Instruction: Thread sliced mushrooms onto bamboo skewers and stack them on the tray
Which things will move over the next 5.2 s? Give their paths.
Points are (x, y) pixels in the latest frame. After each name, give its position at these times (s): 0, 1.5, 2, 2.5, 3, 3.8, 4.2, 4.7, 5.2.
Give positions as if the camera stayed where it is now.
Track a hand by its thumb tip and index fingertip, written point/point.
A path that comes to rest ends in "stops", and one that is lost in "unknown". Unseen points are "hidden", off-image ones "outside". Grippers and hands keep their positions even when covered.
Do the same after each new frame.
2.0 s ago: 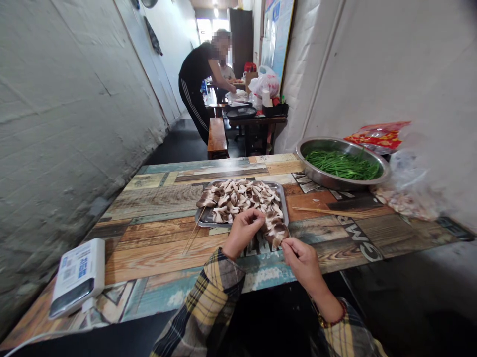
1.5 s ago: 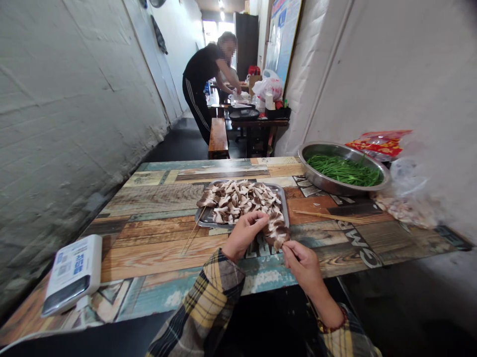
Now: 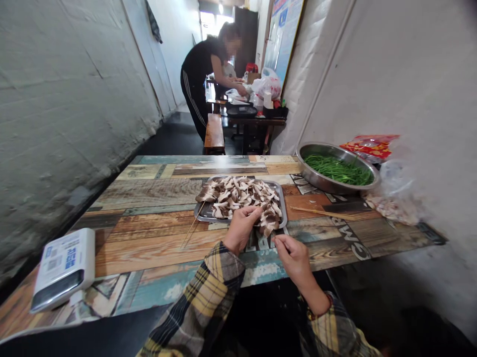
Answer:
bamboo skewer with mushroom slices: (269, 222) (273, 222) (272, 217) (264, 212) (261, 212) (262, 212) (280, 219) stops
left hand: (265, 210)/(266, 216) (271, 214)/(267, 218) (269, 213)/(269, 210) (274, 220)/(260, 197) (273, 219)/(258, 197) (272, 220)/(259, 198) (252, 202)/(249, 195) (246, 204)/(248, 202) (256, 198)/(257, 197)
right hand: (277, 240)/(271, 244) (277, 233)/(273, 239) (277, 230)/(272, 232) (269, 226)/(268, 235) (268, 226)/(267, 233) (269, 227)/(266, 234) (287, 233)/(282, 236) (288, 235)/(283, 238) (291, 234)/(284, 239)

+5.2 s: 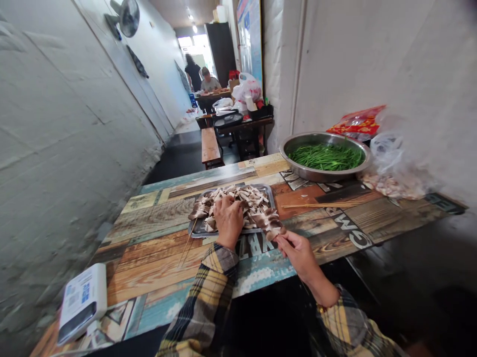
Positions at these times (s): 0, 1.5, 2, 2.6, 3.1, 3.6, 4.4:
bamboo skewer with mushroom slices: (269, 224) (263, 234) (263, 233) (264, 231) (262, 234) (263, 232) (268, 225)
mushroom slice: hidden (242, 216) (244, 217) (247, 216) (250, 219) (254, 219) hidden
left hand: (242, 207)/(243, 206) (245, 215)/(244, 217) (246, 216)/(245, 217) (249, 218)/(250, 218) (249, 218)/(250, 219) (253, 220)/(254, 224) (221, 212)/(223, 208)
right hand: (277, 237)/(273, 243) (270, 244)/(271, 255) (270, 243)/(271, 254) (271, 242)/(272, 252) (270, 245)/(271, 255) (271, 244)/(272, 253) (273, 242)/(273, 242)

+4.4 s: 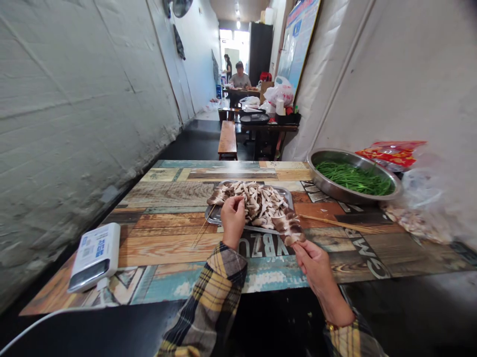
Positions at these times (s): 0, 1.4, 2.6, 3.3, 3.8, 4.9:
bamboo skewer with mushroom slices: (288, 227) (282, 234) stops
mushroom slice: hidden (264, 206) (269, 209) (272, 210) (276, 212) (274, 215)
left hand: (244, 202)/(246, 199) (269, 209)/(265, 208) (269, 209)/(266, 205) (270, 211)/(266, 208) (273, 214)/(270, 212) (276, 214)/(274, 220)

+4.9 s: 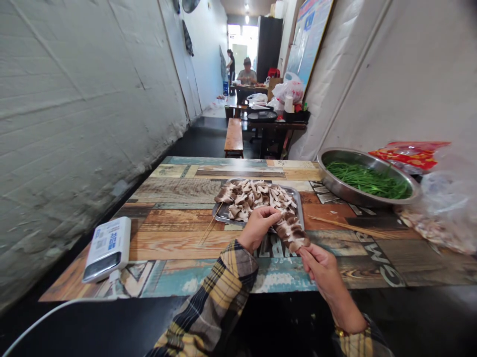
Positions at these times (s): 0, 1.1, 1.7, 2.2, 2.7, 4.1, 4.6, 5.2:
bamboo skewer with mushroom slices: (291, 233) (288, 230) (301, 223) (300, 222) (292, 224) (289, 228) stops
left hand: (286, 214)/(283, 220) (285, 214)/(282, 219) (263, 200)/(266, 199) (272, 213)/(271, 215) (273, 206)/(271, 208) (276, 208)/(271, 200) stops
right hand: (300, 250)/(295, 252) (294, 246)/(290, 250) (308, 241)/(302, 241) (307, 240)/(299, 242) (301, 244)/(294, 247) (298, 247)/(293, 252) stops

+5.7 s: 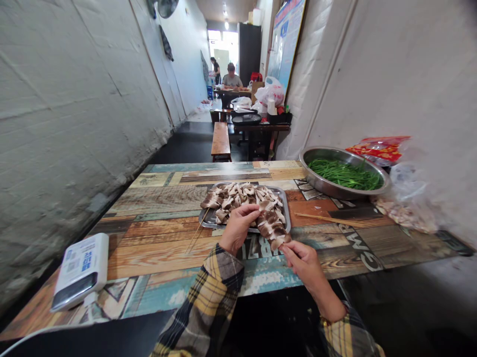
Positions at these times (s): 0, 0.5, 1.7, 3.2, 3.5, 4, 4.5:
bamboo skewer with mushroom slices: (274, 229) (273, 229) (274, 229) (273, 228) (274, 229) (277, 223) (289, 218)
left hand: (262, 212)/(261, 209) (263, 213)/(260, 212) (264, 213)/(263, 213) (267, 214)/(267, 219) (269, 215)/(267, 221) (243, 202)/(246, 200) (258, 215)/(261, 215)
right hand: (282, 247)/(278, 254) (282, 247)/(278, 253) (282, 246)/(278, 252) (281, 247)/(281, 257) (281, 247)/(282, 257) (286, 244)/(283, 250) (295, 238)/(289, 239)

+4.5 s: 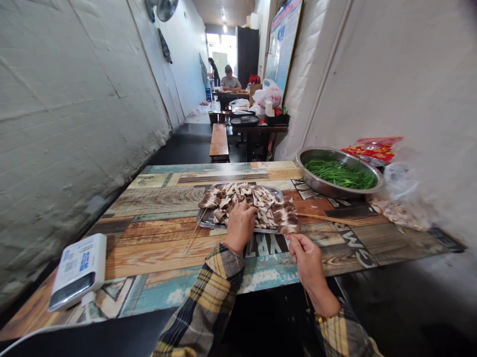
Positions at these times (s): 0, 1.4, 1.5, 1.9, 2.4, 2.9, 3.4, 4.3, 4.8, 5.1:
bamboo skewer with mushroom slices: (285, 217) (283, 218) (283, 218) (282, 219) (282, 219) (276, 221) (272, 224) (289, 217) stops
left hand: (255, 215)/(258, 215) (258, 214)/(262, 213) (262, 219)/(266, 218) (256, 209)/(257, 212) (260, 218)/(264, 220) (259, 208)/(256, 209) (260, 209)/(259, 201) (253, 208)/(255, 206) (261, 215)/(265, 216) (259, 213)/(259, 214)
right hand: (291, 236)/(286, 238) (289, 237)/(284, 239) (289, 237)/(284, 239) (288, 237)/(283, 240) (289, 237)/(284, 240) (285, 241)/(280, 246) (281, 243)/(277, 249) (293, 237)/(288, 239) stops

